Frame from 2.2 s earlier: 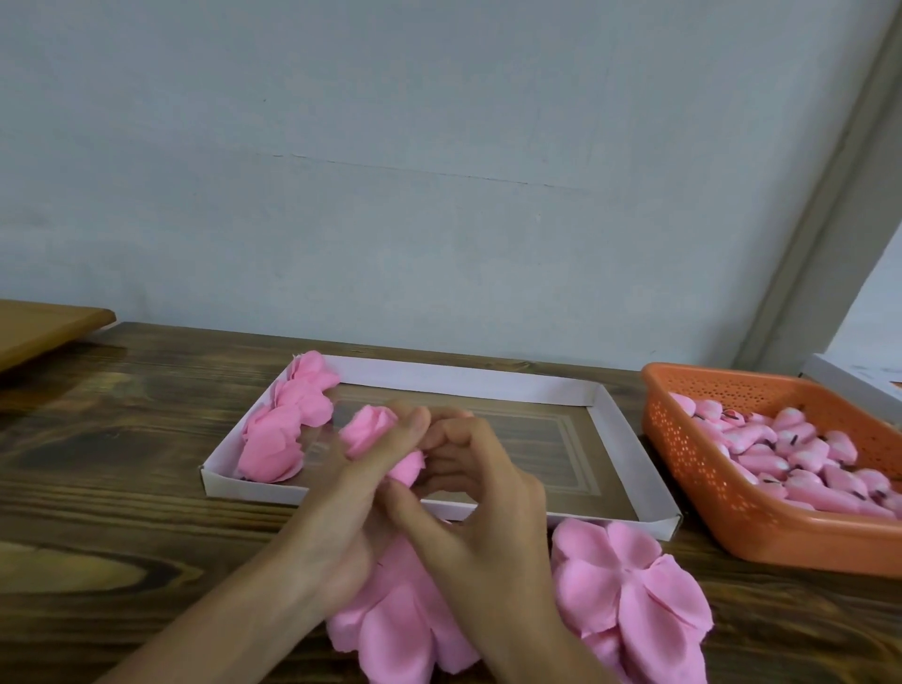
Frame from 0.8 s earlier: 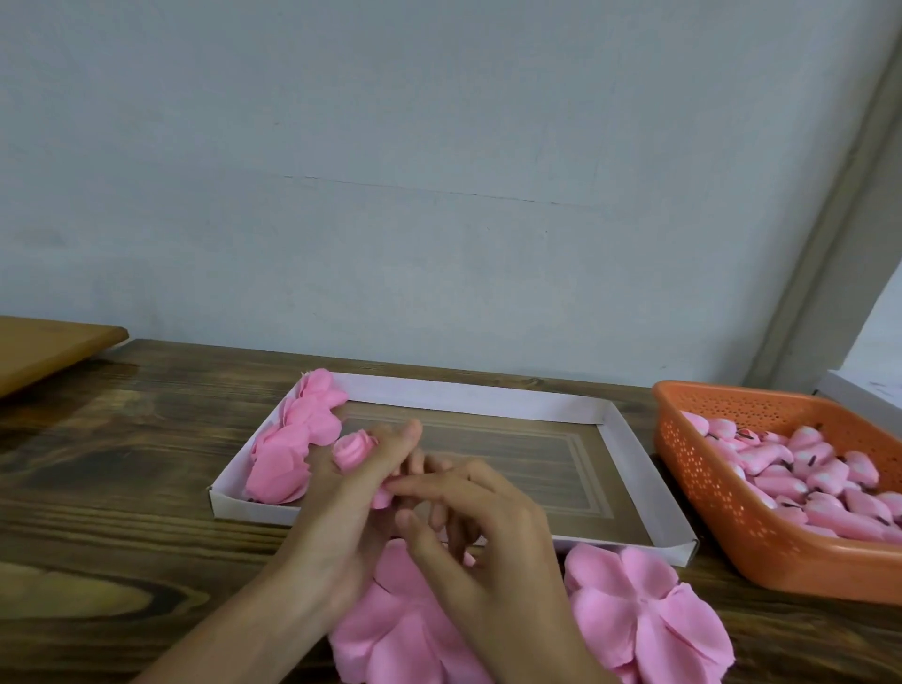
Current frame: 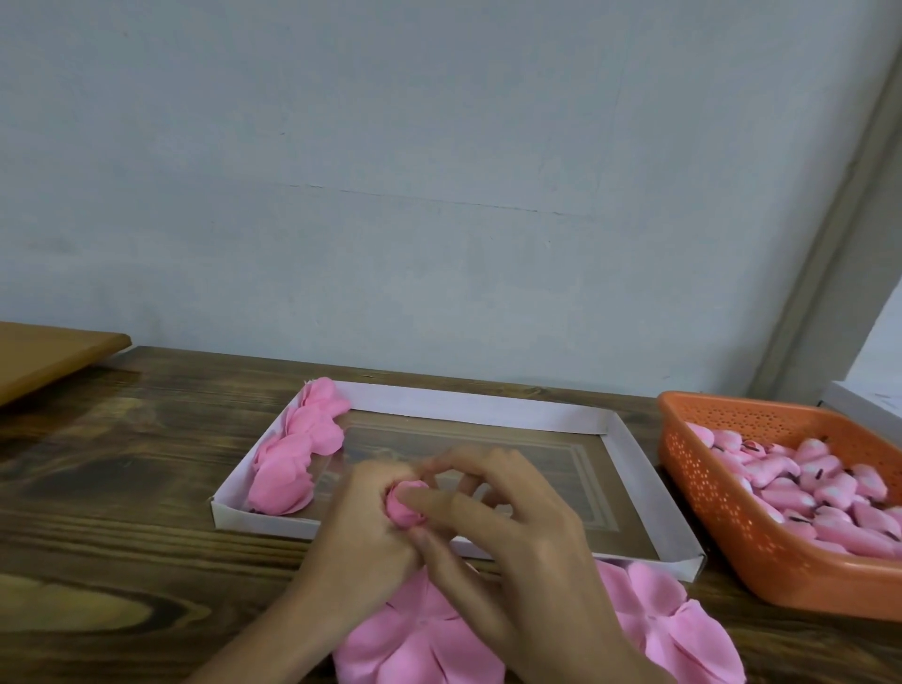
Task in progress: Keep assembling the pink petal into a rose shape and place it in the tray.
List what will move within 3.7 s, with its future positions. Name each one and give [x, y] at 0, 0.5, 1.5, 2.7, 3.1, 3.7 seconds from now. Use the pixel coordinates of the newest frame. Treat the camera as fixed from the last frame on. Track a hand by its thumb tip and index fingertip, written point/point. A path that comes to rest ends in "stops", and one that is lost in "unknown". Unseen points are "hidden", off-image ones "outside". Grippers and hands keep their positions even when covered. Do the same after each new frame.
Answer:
pink foam rose: [406, 503] [405, 505] [415, 498] [393, 447] [398, 448] [385, 410]
left hand: [433, 527]/[464, 514] [445, 531]/[463, 523] [436, 516]/[441, 438] [407, 459]/[382, 431] [419, 461]/[391, 429] [354, 421]/[349, 418]
right hand: [419, 514]/[401, 490] [418, 520]/[408, 494] [398, 517]/[398, 498] [384, 447]/[393, 422] [387, 448]/[394, 435] [381, 413]/[390, 404]

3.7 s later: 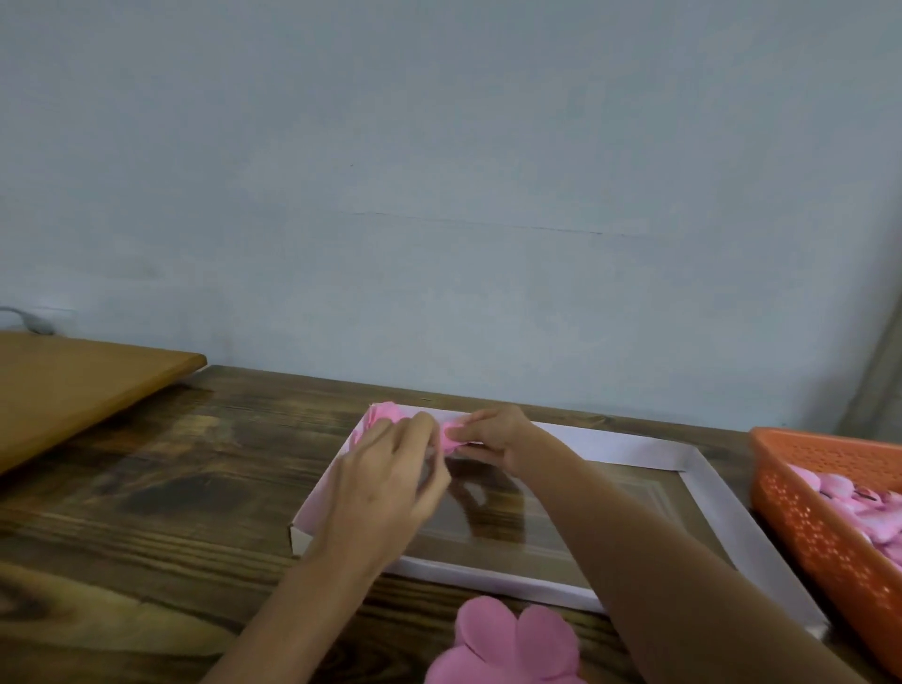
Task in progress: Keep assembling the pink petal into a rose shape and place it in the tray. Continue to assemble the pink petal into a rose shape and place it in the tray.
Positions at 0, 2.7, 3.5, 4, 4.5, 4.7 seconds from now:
pink five-lobed petal sheet: [513, 666] hidden hidden [481, 499] [476, 502] [490, 511]
pink foam bud with stem: hidden hidden hidden [618, 439] [524, 495] [532, 503]

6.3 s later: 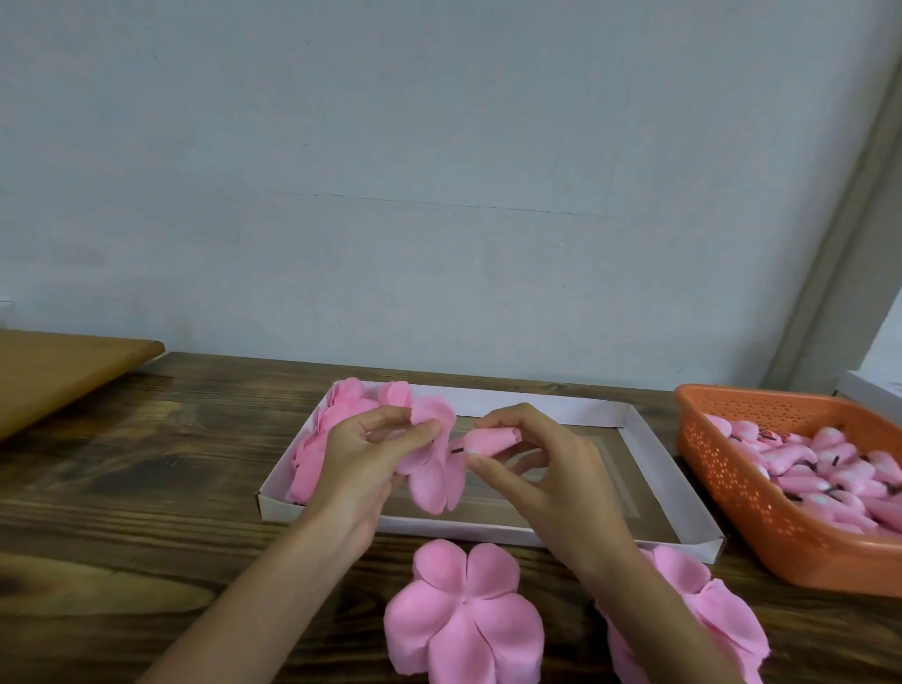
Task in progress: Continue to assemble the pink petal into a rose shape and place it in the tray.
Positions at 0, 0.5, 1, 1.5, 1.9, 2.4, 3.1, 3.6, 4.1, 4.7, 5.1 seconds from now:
pink five-lobed petal sheet: [435, 453] [441, 459] [443, 460] [453, 458] [457, 463] [468, 471] [474, 460] [465, 461] [467, 473] [478, 462] [461, 464]
pink foam bud with stem: [490, 440] [491, 442] [486, 447] [482, 456] [479, 461] [485, 468] [498, 441] [504, 447] [491, 462] [513, 442] [496, 460]
left hand: [431, 429]/[428, 420] [437, 432]/[429, 419] [452, 431]/[448, 421] [469, 429]/[471, 416] [468, 432]/[474, 428] [480, 438]/[474, 436] [483, 443]/[481, 410] [447, 432]/[443, 421] [481, 433]/[477, 428] [475, 447]/[468, 430] [456, 436]/[461, 429]
right hand: [471, 457]/[483, 436] [471, 460]/[482, 438] [465, 470]/[474, 439] [454, 480]/[476, 450] [450, 489]/[487, 424] [449, 488]/[477, 406] [472, 457]/[493, 435] [484, 468]/[497, 450] [465, 480]/[490, 431] [488, 461]/[511, 449] [473, 484]/[489, 455]

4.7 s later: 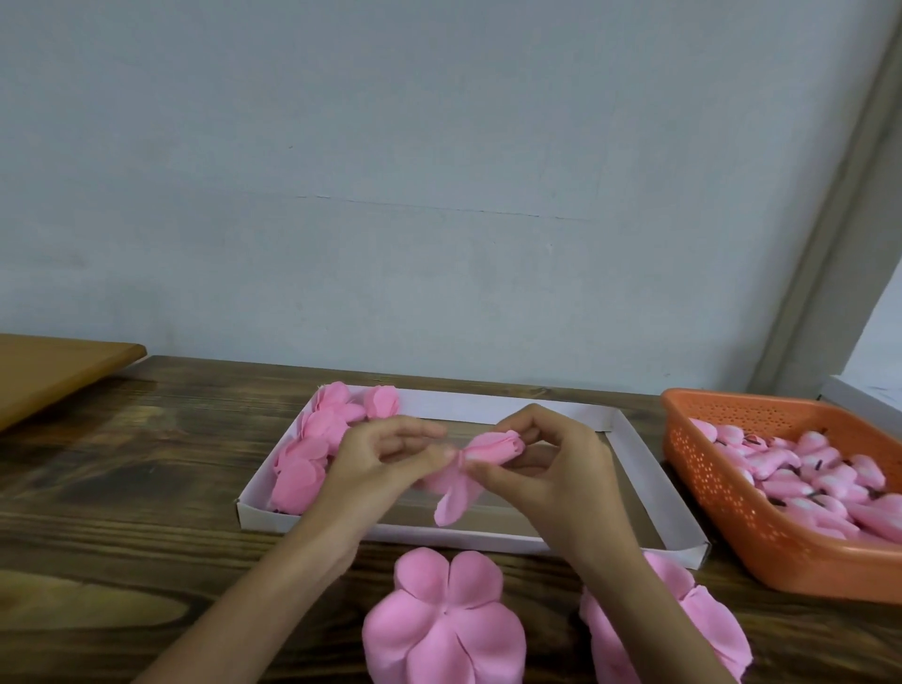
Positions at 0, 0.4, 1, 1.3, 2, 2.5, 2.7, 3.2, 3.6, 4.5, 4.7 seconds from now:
pink five-lobed petal sheet: [461, 468] [444, 470] [468, 470] [457, 476] [438, 501] [402, 485] [392, 489] [400, 491] [409, 483] [434, 462] [441, 471]
pink foam bud with stem: [496, 448] [479, 466] [491, 463] [491, 461] [451, 490] [394, 440] [376, 436] hidden hidden [427, 443] [438, 447]
left hand: [458, 454]/[451, 436] [440, 442]/[444, 435] [469, 451]/[473, 435] [431, 462]/[452, 453] [458, 529]/[484, 456] [468, 441]/[451, 455] [428, 408]/[422, 430] [417, 405]/[422, 439] [434, 405]/[426, 445] [494, 469]/[488, 457] [501, 512]/[501, 468]
right hand: [471, 467]/[494, 455] [456, 491]/[471, 461] [453, 480]/[469, 438] [457, 489]/[471, 456] [434, 522]/[425, 482] [469, 432]/[458, 428] [434, 502]/[420, 482] [416, 532]/[388, 523] [408, 480]/[410, 479] [441, 477]/[431, 476] [434, 472]/[444, 461]

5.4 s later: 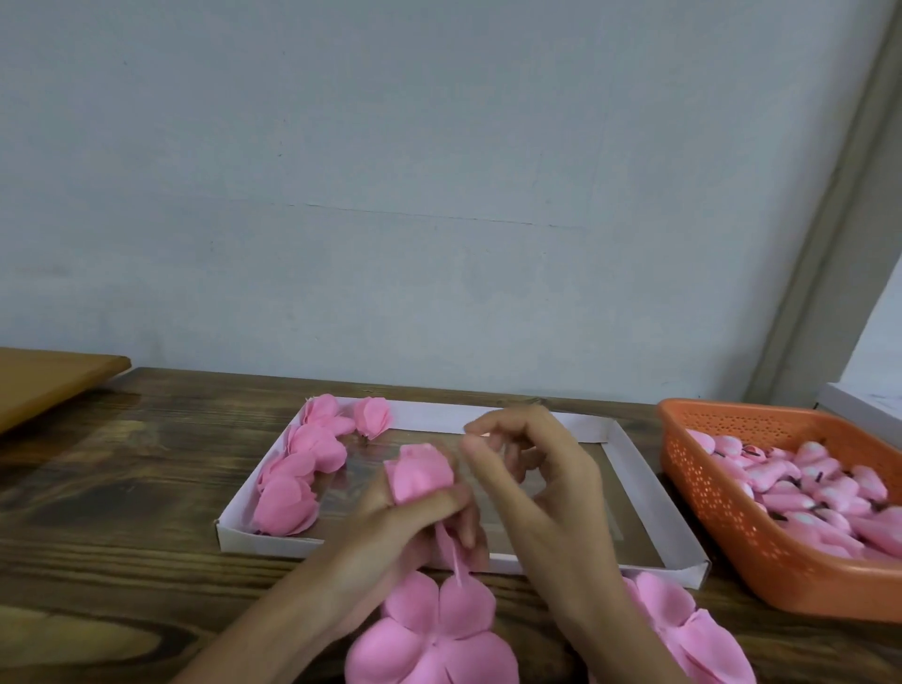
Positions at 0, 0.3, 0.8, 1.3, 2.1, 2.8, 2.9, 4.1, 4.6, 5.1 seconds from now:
pink five-lobed petal sheet: [423, 482] [371, 446] [406, 468] [414, 473] [387, 464] [414, 484] [412, 485] [373, 466] [379, 473] [362, 461]
pink foam bud with stem: [419, 464] [409, 459] [393, 451] [412, 461] [385, 453] [410, 472] [412, 473] [368, 457] [373, 462] [361, 456]
left hand: [473, 483]/[465, 501] [418, 422]/[410, 420] [447, 466]/[447, 458] [464, 473]/[487, 439] [462, 466]/[449, 462] [481, 528]/[455, 499] [470, 528]/[449, 503] [446, 440]/[446, 480] [448, 450]/[440, 496] [427, 431]/[414, 487]
right hand: [465, 443]/[472, 448] [448, 458]/[454, 504] [452, 474]/[466, 467] [442, 453]/[443, 463] [464, 461]/[438, 452] [415, 503]/[411, 464] [421, 486]/[421, 447] [396, 493]/[374, 496] [387, 502]/[374, 511] [442, 496]/[422, 479]

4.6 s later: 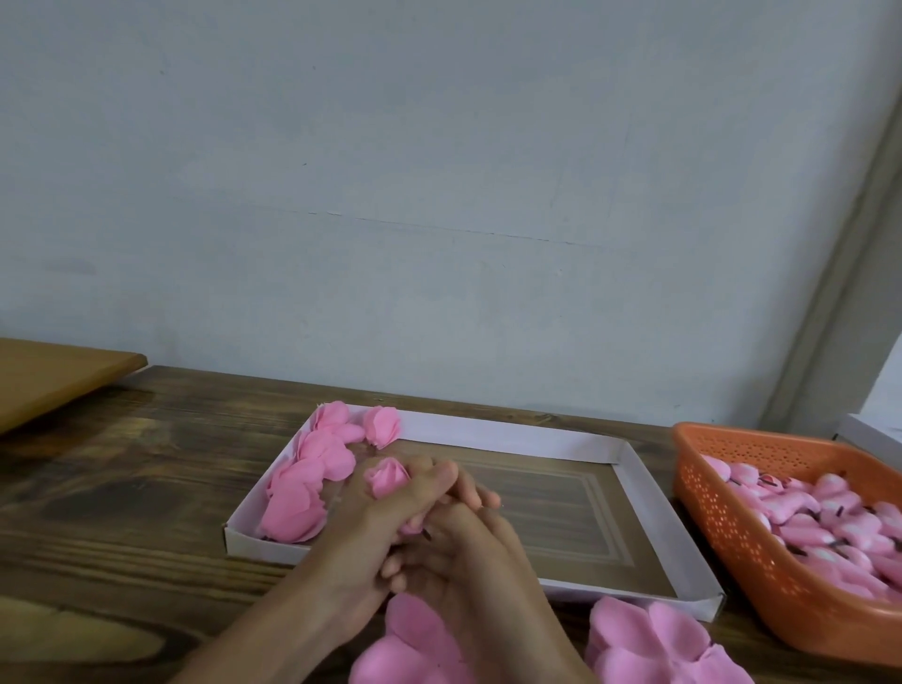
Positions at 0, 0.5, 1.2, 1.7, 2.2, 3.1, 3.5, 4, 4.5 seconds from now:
pink five-lobed petal sheet: [392, 485] [375, 473] [391, 480] [359, 469] [370, 466] [365, 464] [362, 461] [353, 461] [380, 475]
pink foam bud with stem: [386, 474] [374, 467] [391, 474] [351, 455] [363, 451] [358, 449] [354, 447] [359, 452] [365, 459]
pink five-lobed petal sheet: [428, 661] [428, 661] [428, 661] [428, 661] [438, 654] [438, 652] [437, 621] [452, 549] [457, 527]
left hand: [463, 466]/[451, 512] [441, 445]/[426, 501] [434, 465]/[411, 507] [403, 431]/[377, 480] [423, 448]/[391, 470] [417, 447]/[385, 465] [413, 445]/[382, 471] [392, 412]/[371, 468] [414, 422]/[430, 471]
right hand: [398, 515]/[385, 524] [453, 512]/[434, 493] [466, 499]/[437, 463] [455, 616]/[437, 598] [405, 601]/[423, 595] [410, 614]/[407, 592] [424, 555]/[446, 558] [464, 494]/[465, 517] [476, 483]/[470, 502]

